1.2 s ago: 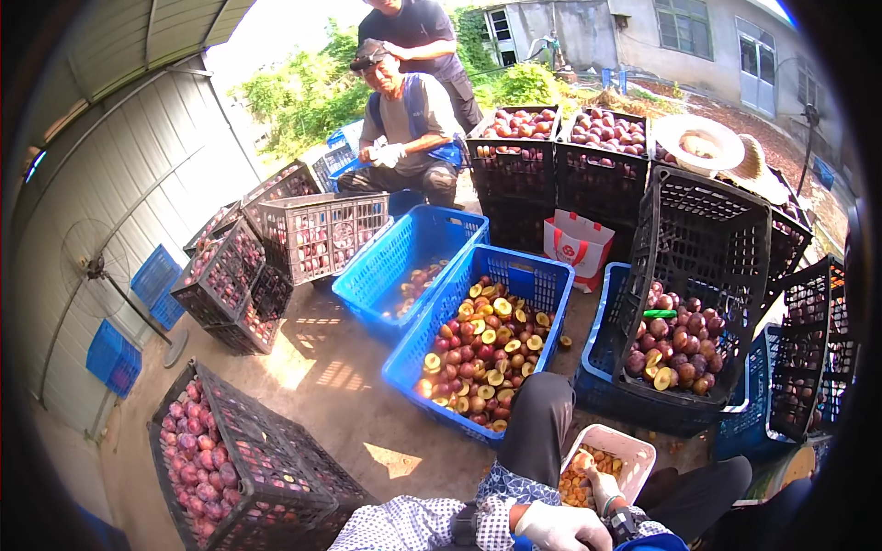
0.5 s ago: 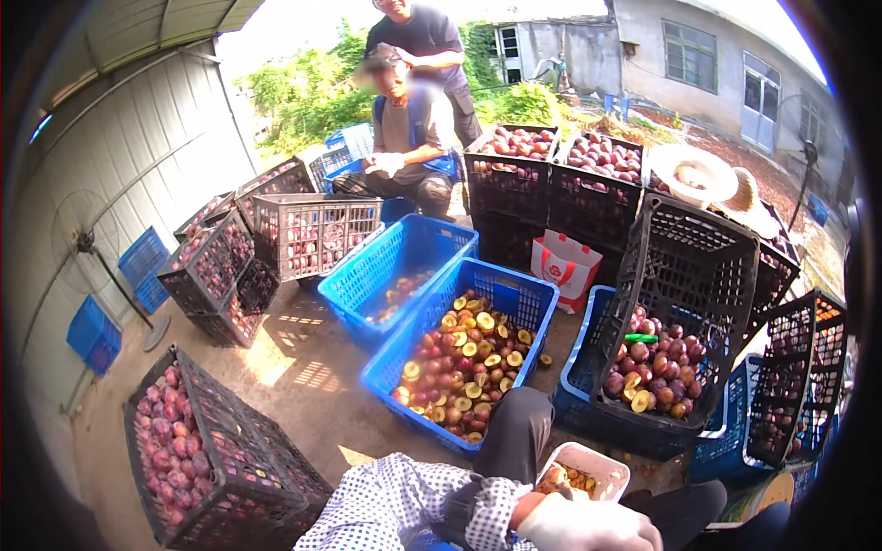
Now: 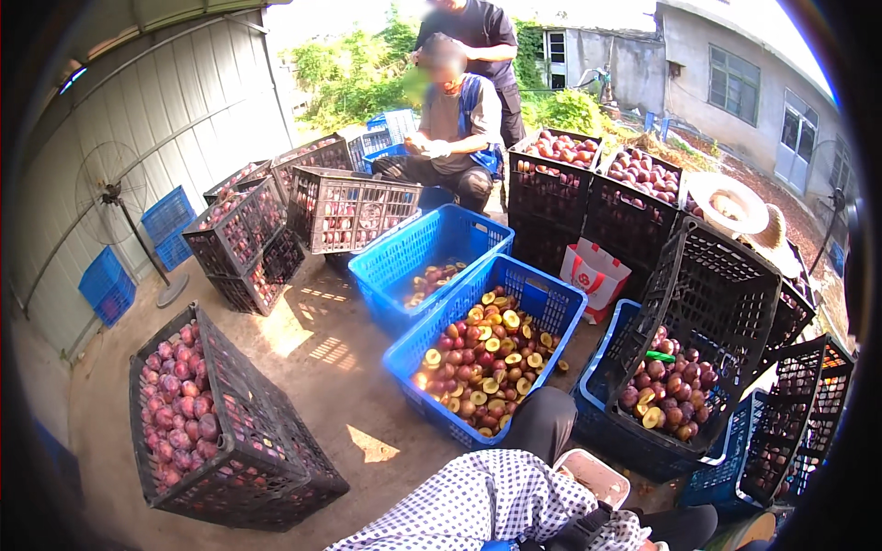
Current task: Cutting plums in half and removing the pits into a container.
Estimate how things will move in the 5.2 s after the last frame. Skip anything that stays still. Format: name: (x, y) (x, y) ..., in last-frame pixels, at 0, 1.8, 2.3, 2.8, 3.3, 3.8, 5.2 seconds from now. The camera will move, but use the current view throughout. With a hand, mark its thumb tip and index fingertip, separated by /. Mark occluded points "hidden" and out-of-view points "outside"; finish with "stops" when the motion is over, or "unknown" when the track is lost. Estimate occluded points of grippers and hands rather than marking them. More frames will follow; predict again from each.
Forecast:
red-purple plum: hidden (558, 477) (583, 486) (606, 493) (610, 499) (610, 499) hidden
right hand: (562, 486)/(557, 498) (563, 485)/(555, 498) (568, 490)/(558, 503) (604, 500)/(589, 513) (612, 504)/(594, 521) (610, 505)/(593, 520) (606, 510)/(596, 513)

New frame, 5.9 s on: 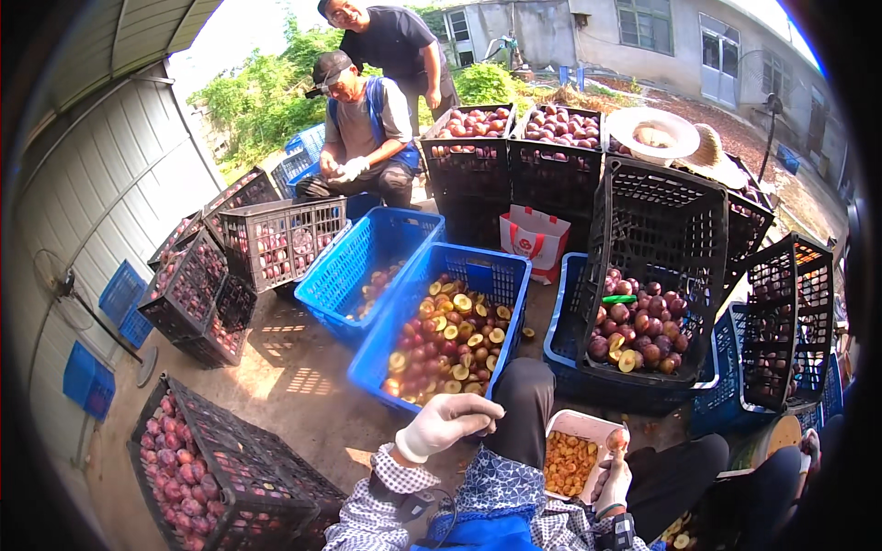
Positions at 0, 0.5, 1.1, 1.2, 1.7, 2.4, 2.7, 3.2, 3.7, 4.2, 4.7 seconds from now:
curved knife with red handle: (606, 466) (607, 465) (608, 464) (608, 464) (608, 465) (621, 456) (631, 451) (630, 455) (626, 422) (624, 425) (622, 417)
red-purple plum: (617, 441) (618, 441) (618, 441) (616, 441) (618, 442) (632, 434) (633, 435) (630, 442) (622, 409) (614, 415) (616, 405)
left hand: (486, 427)/(498, 415) outside outside outside outside (626, 440)/(629, 434) (619, 409)/(613, 425) (625, 426)/(620, 435) (602, 402)/(627, 405) (632, 425)/(627, 407) (626, 411)/(627, 400)

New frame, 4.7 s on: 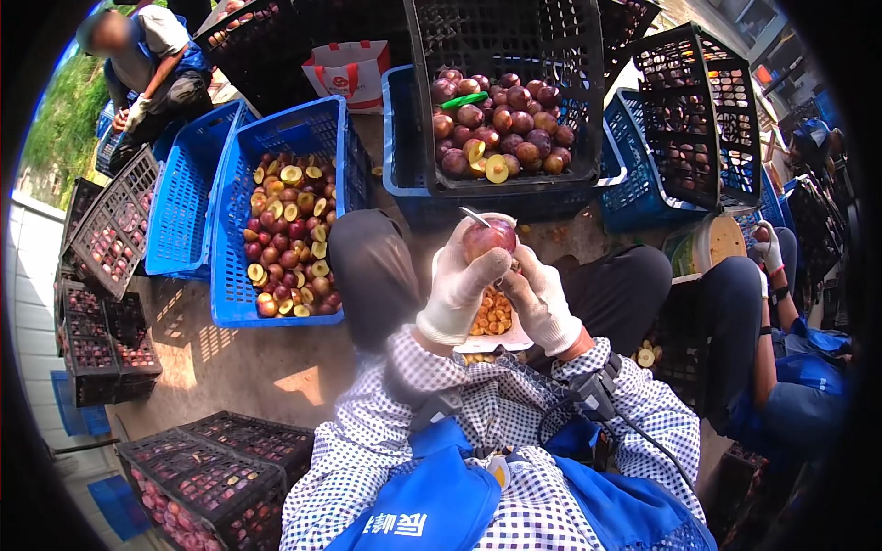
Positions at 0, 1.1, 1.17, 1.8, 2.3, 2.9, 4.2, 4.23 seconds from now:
curved knife with red handle: (506, 253) (505, 253) (491, 251) (565, 172) (523, 180) (538, 173) (512, 154) (510, 151)
red-purple plum: (489, 241) (475, 236) (458, 235) (493, 204) (494, 218) (512, 195) (493, 178) (491, 175)
left hand: (502, 253)/(503, 229) (517, 258)/(491, 226) (502, 262)/(481, 234) (497, 195)/(504, 173) (492, 222)/(487, 201) (524, 204)/(512, 176) (485, 171)/(491, 158) (482, 171)/(490, 158)
right hand: (500, 271)/(488, 248) (495, 286)/(483, 261) (490, 282)/(478, 258) (561, 181)/(548, 193) (505, 189)/(495, 196) (519, 174)/(512, 170) (493, 156)/(496, 167) (491, 156)/(495, 166)

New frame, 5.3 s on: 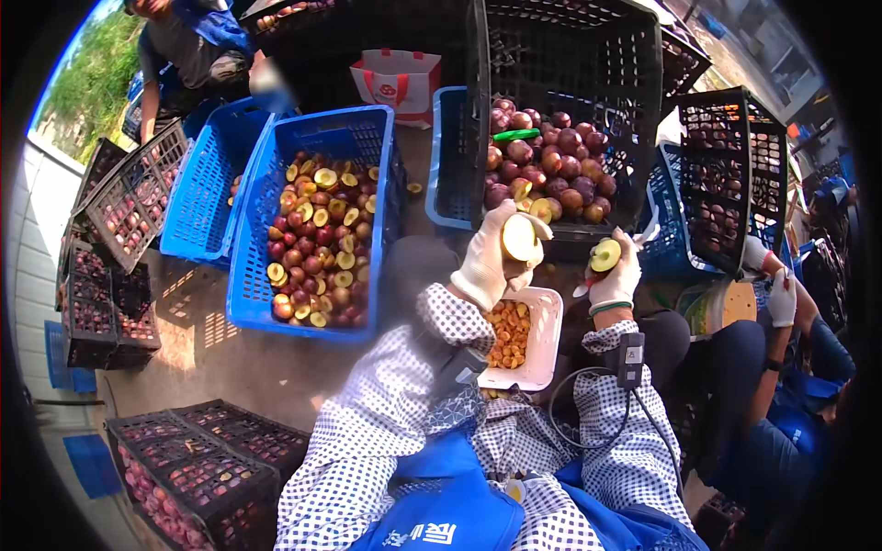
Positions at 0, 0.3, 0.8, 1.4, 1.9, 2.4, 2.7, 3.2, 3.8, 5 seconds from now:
curved knife with red handle: (606, 264) (574, 98) (700, 220) (683, 223) (662, 207) (675, 220) (645, 225) (571, 314) (535, 332) (603, 317)
red-purple plum: (520, 237) (532, 265) (514, 258) hidden hidden (514, 176) stops
red-purple plum: hidden hidden hidden (536, 157) (578, 160) (536, 317) (523, 339) (510, 301) (521, 321) (532, 279)
left hand: (507, 199)/(543, 235) (531, 224)/(541, 258) (538, 230)/(532, 248) (569, 181)/(547, 157) (557, 135)/(581, 143) (533, 287)/(550, 306) (520, 310)/(534, 320) (466, 259)/(526, 279) (496, 284)/(529, 304) (505, 277)/(545, 250)
right hand: (623, 220)/(615, 220) (539, 102)/(536, 108) (686, 210)/(676, 218) (668, 217)/(661, 222) (657, 207)/(648, 207) (669, 209)/(658, 227) (646, 228)/(626, 233) (560, 330)/(557, 326) (524, 343)/(538, 324) (595, 337)/(593, 316)

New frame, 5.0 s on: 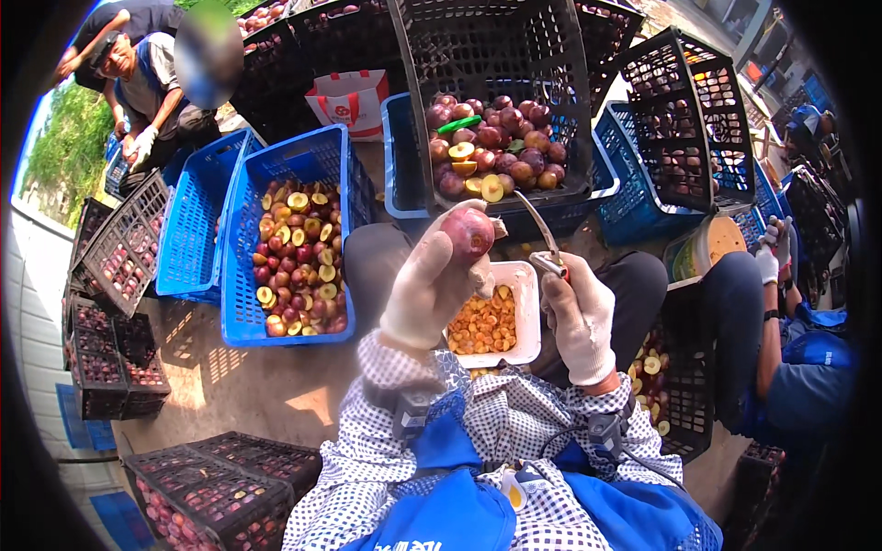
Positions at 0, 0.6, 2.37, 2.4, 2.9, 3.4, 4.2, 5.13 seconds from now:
curved knife with red handle: (553, 259) (520, 277) (514, 284) (514, 285) (506, 299) (590, 248) (527, 213) (472, 192)
red-purple plum: (467, 233) (489, 252) (494, 281) (495, 282) (485, 276) (417, 230) (508, 239) (468, 212)
left hand: (435, 230)/(479, 207) (468, 257)/(496, 233) (519, 312)/(503, 270) (519, 313)/(505, 273) (518, 291)/(499, 264) (434, 232)/(440, 199) (513, 248)/(500, 215) (448, 190)/(475, 198)
right hand: (548, 279)/(544, 261) (513, 290)/(518, 270) (500, 317)/(489, 298) (501, 316)/(490, 296) (498, 319)/(488, 301) (583, 262)/(589, 266) (505, 214)/(504, 223) (464, 188)/(472, 205)

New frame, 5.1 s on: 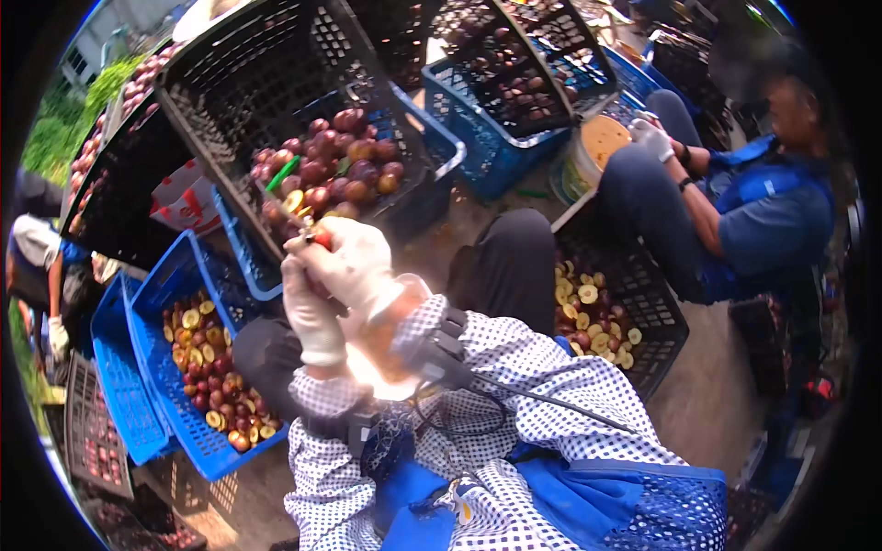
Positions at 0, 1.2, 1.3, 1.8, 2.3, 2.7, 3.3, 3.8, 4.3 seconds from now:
curved knife with red handle: (310, 236) (308, 226) (299, 218) (320, 211) (290, 229) (295, 226) (346, 236) (401, 184) (247, 204)
red-purple plum: (317, 258) (326, 238) (316, 230) (314, 230) (315, 243) (317, 243) (326, 238) (321, 246) hidden
left hand: (286, 248)/(319, 238) (316, 222)/(344, 210) (312, 226)/(326, 212) (285, 233)/(308, 206) (292, 238)/(310, 224) (303, 225)/(323, 224) (288, 231)/(323, 212) (285, 227)/(337, 212) (295, 249)/(316, 241)
right hand: (299, 238)/(318, 247) (305, 221)/(311, 215) (290, 219)/(301, 213) (299, 212)/(315, 218) (287, 230)/(292, 222) (289, 241)/(290, 220) (318, 258)/(319, 209) (378, 190)/(356, 182) (230, 226)/(231, 219)

